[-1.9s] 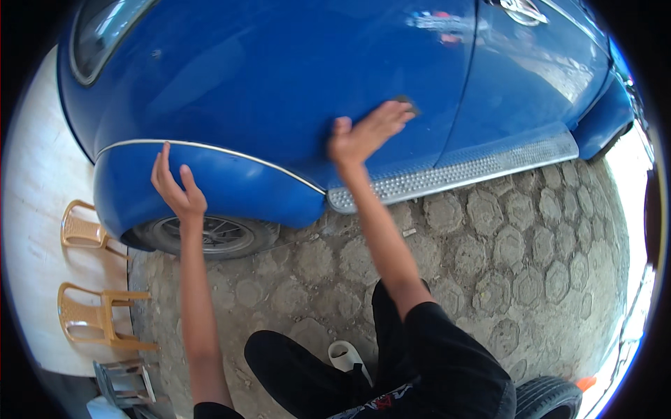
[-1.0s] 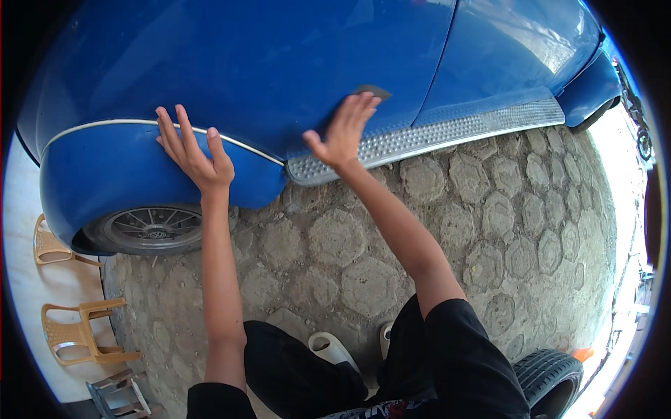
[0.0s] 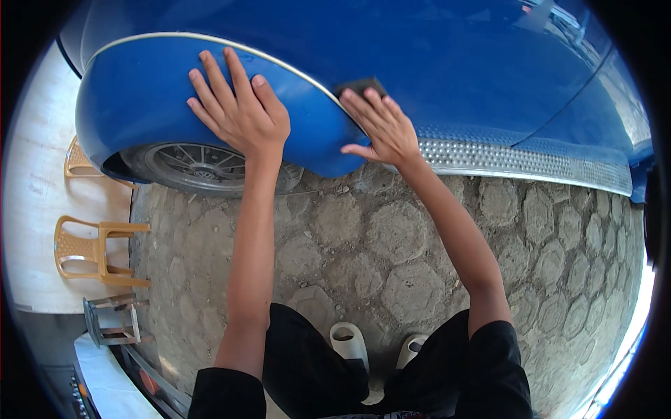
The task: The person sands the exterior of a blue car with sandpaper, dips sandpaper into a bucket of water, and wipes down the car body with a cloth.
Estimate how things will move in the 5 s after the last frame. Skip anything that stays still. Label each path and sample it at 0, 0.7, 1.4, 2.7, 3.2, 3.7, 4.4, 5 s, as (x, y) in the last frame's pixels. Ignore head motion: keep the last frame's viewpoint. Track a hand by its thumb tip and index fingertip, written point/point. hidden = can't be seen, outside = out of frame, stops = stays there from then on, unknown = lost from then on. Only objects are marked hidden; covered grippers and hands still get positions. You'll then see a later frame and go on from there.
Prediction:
small dark sandpaper piece: (361, 92) (322, 40) (561, 122) hidden hidden hidden hidden hidden
right hand: (339, 148)/(340, 97) (300, 126)/(306, 64) (517, 124)/(551, 113) unknown

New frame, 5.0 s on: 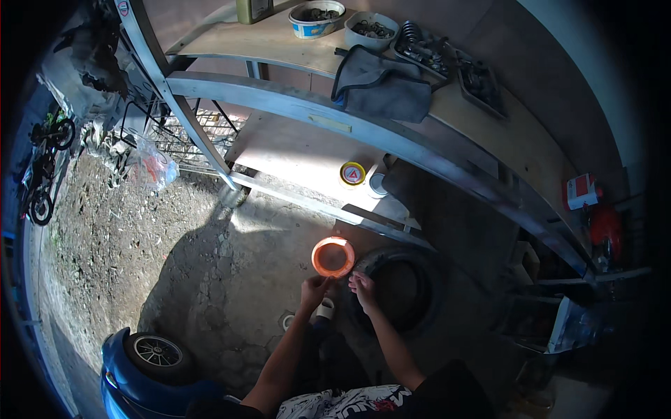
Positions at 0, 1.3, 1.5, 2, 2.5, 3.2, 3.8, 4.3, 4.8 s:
grey cloth with dark trim: (382, 88) (413, 96) (477, 169) (468, 410) outside outside outside outside outside
left hand: (331, 277)/(329, 282) (399, 97)/(402, 79) (465, 146)/(468, 131) (517, 390)/(526, 379) outside outside outside outside outside
right hand: (354, 275)/(352, 272) (452, 117)/(462, 116) (516, 206)/(530, 207) outside outside outside outside outside outside

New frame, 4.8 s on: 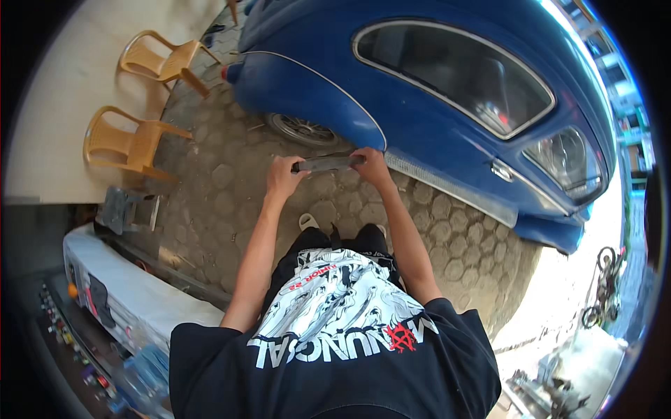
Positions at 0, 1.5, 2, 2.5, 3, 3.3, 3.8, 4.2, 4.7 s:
grey cloth with dark trim: (327, 162) (378, 97) (414, 106) (416, 107) (421, 111) (459, 131) (393, 101) (374, 92) (343, 87)
left hand: (308, 173)/(302, 163) (348, 70)/(355, 68) (348, 83)/(352, 83) (366, 87)/(369, 85) (383, 108)/(386, 104) (383, 111)/(388, 108) (341, 94)/(327, 79) (336, 89)/(331, 76) (313, 108)/(303, 87)
right hand: (352, 165)/(353, 156) (391, 102)/(400, 116) (435, 110)/(444, 127) (417, 99)/(440, 108) (415, 101)/(437, 99) (465, 120)/(481, 128) (375, 91)/(378, 81) (360, 89)/(353, 80) (326, 87)/(319, 77)

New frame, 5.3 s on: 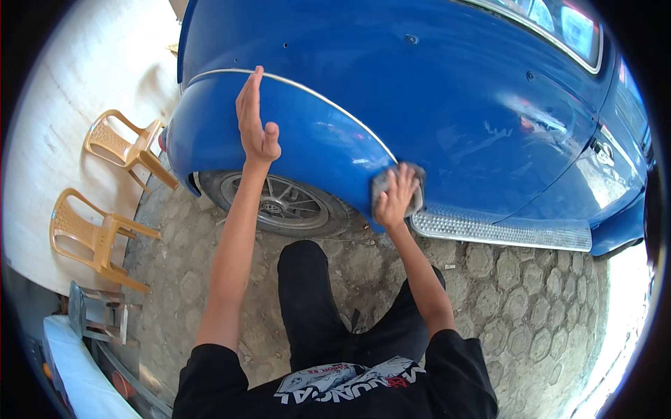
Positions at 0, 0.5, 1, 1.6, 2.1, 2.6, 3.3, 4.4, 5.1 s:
grey cloth with dark trim: (397, 193) (374, 182) (412, 204) (449, 134) (500, 121) (560, 137) (558, 100) (482, 181) (487, 211)
left hand: (272, 123)/(253, 71) (317, 149)/(313, 119) (419, 185)/(435, 178) (414, 85)/(423, 50) (419, 97)/(432, 65) (429, 85)/(442, 56) (502, 93)/(504, 58) (483, 142)/(501, 128) (479, 136)/(497, 117)
right hand: (379, 188)/(385, 166) (349, 183)/(366, 160) (403, 193)/(417, 182) (423, 122)/(442, 100) (487, 97)/(518, 90) (542, 111)/(568, 99) (530, 89)/(539, 60) (461, 173)/(481, 160) (475, 206)/(492, 199)

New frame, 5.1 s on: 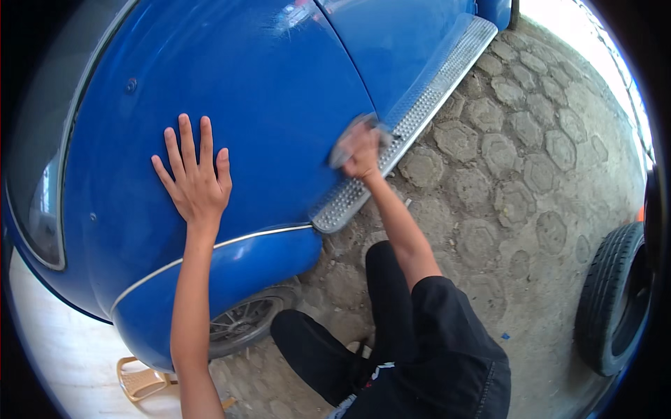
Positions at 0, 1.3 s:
grey cloth with dark trim: (358, 144) (313, 203)
left hand: (222, 148)/(206, 116) (144, 263)/(109, 253)
right hand: (344, 155)/(349, 129) (288, 203)/(306, 184)

